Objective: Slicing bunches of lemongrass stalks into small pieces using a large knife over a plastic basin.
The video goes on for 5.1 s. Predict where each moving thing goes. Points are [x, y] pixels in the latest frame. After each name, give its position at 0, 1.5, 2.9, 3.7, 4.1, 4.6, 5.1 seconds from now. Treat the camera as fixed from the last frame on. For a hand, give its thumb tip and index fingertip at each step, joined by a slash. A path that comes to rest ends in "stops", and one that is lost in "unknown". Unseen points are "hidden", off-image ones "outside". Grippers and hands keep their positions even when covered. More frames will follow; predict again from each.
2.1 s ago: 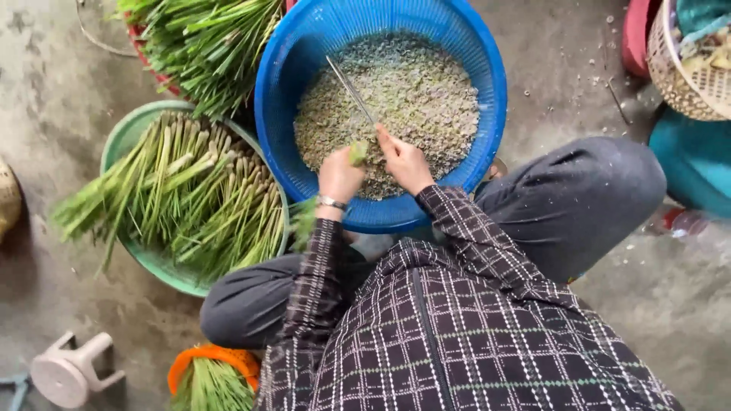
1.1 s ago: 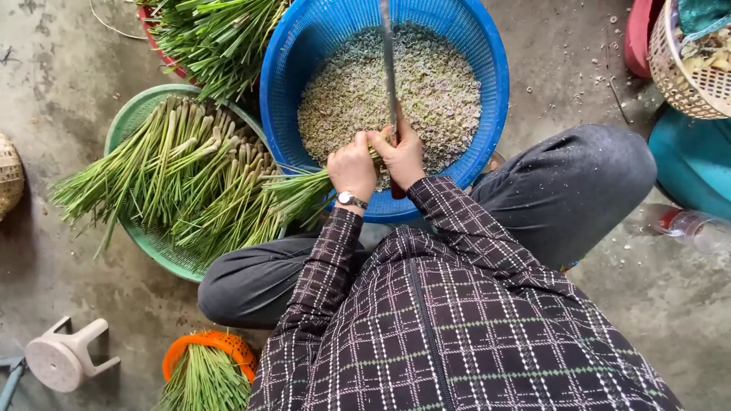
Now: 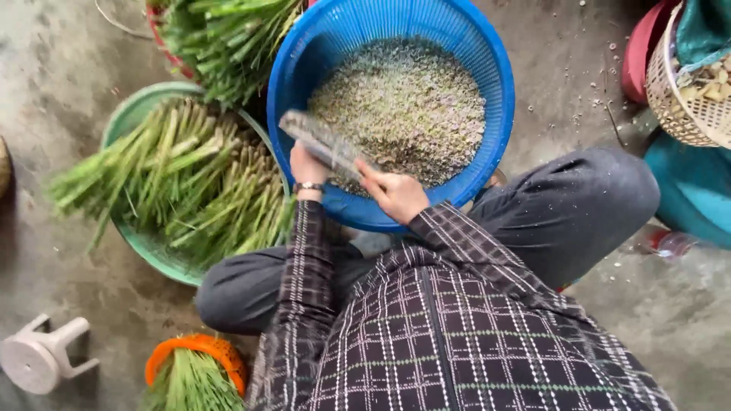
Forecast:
large knife: [329, 148] [329, 152] [359, 120] [342, 109] [348, 98] [341, 132] [332, 142]
bunch of lemongrass stalks: [297, 194] [298, 202] [331, 204] [327, 204] [318, 195] [323, 194] [301, 194]
left hand: [326, 153]/[331, 151] [330, 156]/[327, 158] [356, 176]/[361, 170] [375, 187]/[368, 182] [351, 168]/[348, 151] [341, 167]/[345, 160] [329, 165]/[330, 158]
right hand: [370, 176]/[367, 166] [369, 174]/[366, 166] [377, 157]/[374, 155] [356, 168]/[364, 132] [371, 145]/[370, 126] [373, 167]/[366, 158] [369, 174]/[360, 164]

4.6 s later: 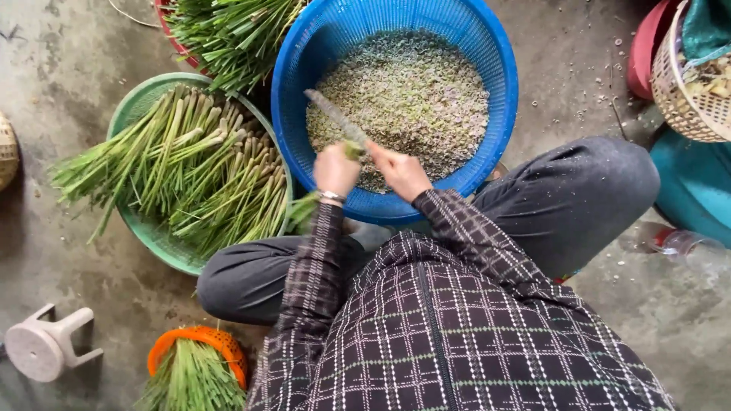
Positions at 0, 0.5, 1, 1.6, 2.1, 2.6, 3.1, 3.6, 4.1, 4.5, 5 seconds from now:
large knife: [344, 123] [334, 133] [344, 118] [344, 107] [365, 80] [334, 142] [345, 115] [341, 125] [376, 93] [353, 71] [377, 61]
bunch of lemongrass stalks: [323, 186] [302, 186] [328, 190] [334, 193] [329, 192] [307, 187] [331, 183] [328, 189] [314, 160] [328, 167] [321, 160]
left hand: [342, 159]/[347, 152] [330, 157]/[331, 151] [350, 163]/[353, 160] [364, 173]/[363, 172] [370, 176]/[364, 158] [331, 154]/[333, 147] [353, 162]/[353, 153] [353, 157]/[350, 159] [327, 135]/[342, 124] [359, 152]/[359, 158] [337, 137]/[349, 126]
right hand: [375, 159]/[368, 150] [371, 166]/[362, 156] [371, 155]/[365, 150] [374, 143]/[373, 147] [366, 147]/[379, 112] [372, 176]/[370, 163] [374, 159]/[368, 148] [374, 165]/[368, 152] [392, 133]/[391, 131] [359, 135]/[371, 91] outside

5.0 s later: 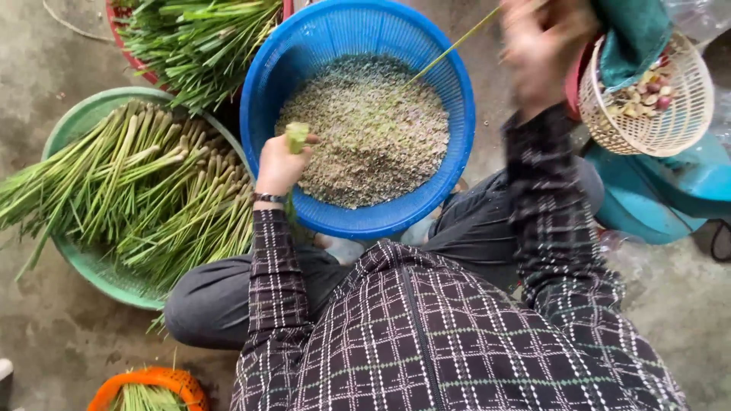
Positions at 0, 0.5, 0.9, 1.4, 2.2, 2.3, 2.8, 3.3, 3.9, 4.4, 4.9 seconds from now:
large knife: [343, 82] [365, 73] [327, 112] [326, 127] [309, 142] [312, 132] [331, 120] [323, 122] [332, 117] [310, 149] [314, 138]
bunch of lemongrass stalks: [291, 177] [302, 170] [326, 194] [300, 183] [269, 201] [288, 202] [276, 191] [305, 211] [311, 216] [271, 201] [297, 202]
single thin lemongrass stalk: [455, 46] [481, 35] stops
left hand: [306, 154]/[317, 143] [316, 143]/[325, 130] [340, 166]/[342, 159] [311, 147]/[312, 143] [307, 163]/[302, 161] [320, 171]/[316, 169] [304, 161]/[307, 158] [335, 182]/[337, 179] [339, 189]/[342, 175] [298, 161]/[303, 156] [323, 170]/[322, 172]
right hand: outside/[512, 13] [403, 130]/[388, 119] [356, 164]/[352, 150] [360, 169]/[356, 155] [347, 180]/[340, 164] [346, 169]/[341, 155] [356, 167]/[352, 156] [344, 157]/[341, 158] [354, 152]/[354, 156] [351, 177]/[347, 169] [347, 171]/[343, 166]

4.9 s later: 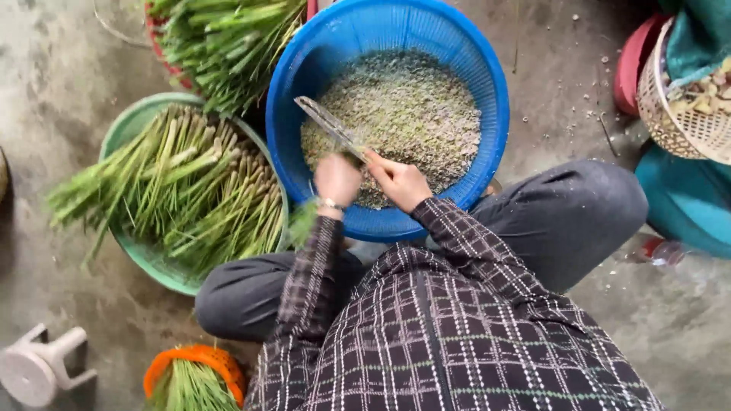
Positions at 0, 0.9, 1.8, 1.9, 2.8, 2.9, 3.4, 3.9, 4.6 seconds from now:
large knife: [337, 132] [399, 85] [331, 123] [344, 113] [333, 126] [339, 109] [332, 125] [331, 147] [327, 123]
bunch of lemongrass stalks: [321, 196] [340, 200] [317, 180] [336, 182] [333, 189] [339, 198] [334, 191] [315, 186] [328, 190]
left hand: [346, 164]/[346, 166] [372, 168]/[374, 156] [343, 158]/[343, 154] [351, 165]/[354, 163] [355, 170]/[355, 166] [362, 177]/[366, 168] [356, 166]/[351, 167] [326, 153]/[331, 149] [361, 169]/[355, 170]
right hand: [370, 167]/[367, 160] [379, 137]/[404, 100] [365, 167]/[360, 157] [370, 160]/[366, 153] [364, 154]/[360, 149] [370, 147]/[367, 147] [363, 158]/[359, 148] [373, 171]/[365, 161] [363, 157]/[357, 147]

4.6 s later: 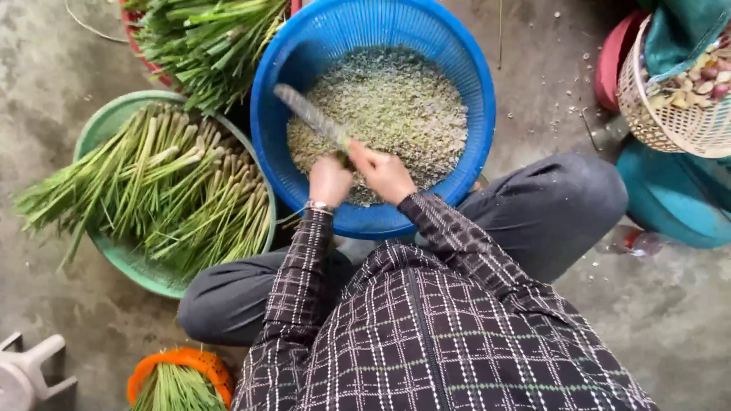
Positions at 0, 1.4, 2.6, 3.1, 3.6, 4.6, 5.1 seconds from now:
large knife: [320, 122] [351, 95] [325, 125] [326, 109] [328, 132] [331, 124] [336, 114]
bunch of lemongrass stalks: [321, 190] [324, 193] [311, 193] [326, 203] [307, 190] [323, 179] [348, 185]
left hand: [355, 169]/[348, 170] [353, 168]/[354, 153] [337, 161]/[337, 158] [351, 183]/[355, 172] [334, 168]/[337, 161] [347, 158]/[344, 151] [369, 172]/[366, 165]
right hand: [356, 157]/[350, 146] [367, 138]/[367, 130] [361, 161]/[356, 153] [356, 152]/[354, 155] [363, 162]/[360, 161] [364, 164]/[359, 154] [367, 150]/[364, 151]

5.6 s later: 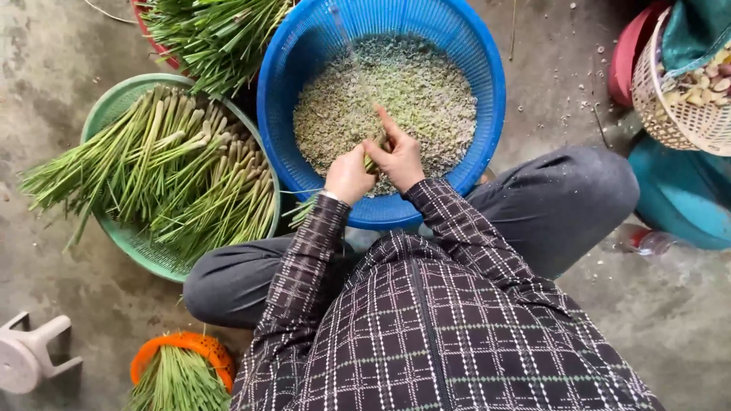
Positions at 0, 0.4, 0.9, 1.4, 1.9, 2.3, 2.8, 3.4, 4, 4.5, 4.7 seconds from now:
large knife: [360, 71] [349, 93] [335, 126] [350, 99] [339, 117] [336, 133] [355, 105] [343, 111] [335, 118] [355, 118] [353, 126]
bunch of lemongrass stalks: [340, 185] [325, 178] [317, 174] [334, 178] [328, 188] [303, 182] [333, 182] [331, 170] [313, 170] [229, 52] outside
left hand: [380, 174]/[365, 162] [347, 155]/[349, 146] [335, 154]/[339, 142] [352, 161]/[357, 151] [354, 160]/[353, 162] [331, 151]/[334, 145] [351, 164]/[358, 150] [346, 147]/[346, 144] [345, 147]/[341, 147] [277, 5]/outside outside
right hand: [363, 142]/[378, 105] [377, 144]/[374, 128] [372, 167]/[367, 150] [379, 142]/[377, 131] [371, 157]/[367, 137] [374, 166]/[373, 149] [385, 150]/[382, 138] [383, 152]/[378, 139] [374, 157]/[370, 144] [378, 156]/[376, 148] [380, 162]/[376, 151]

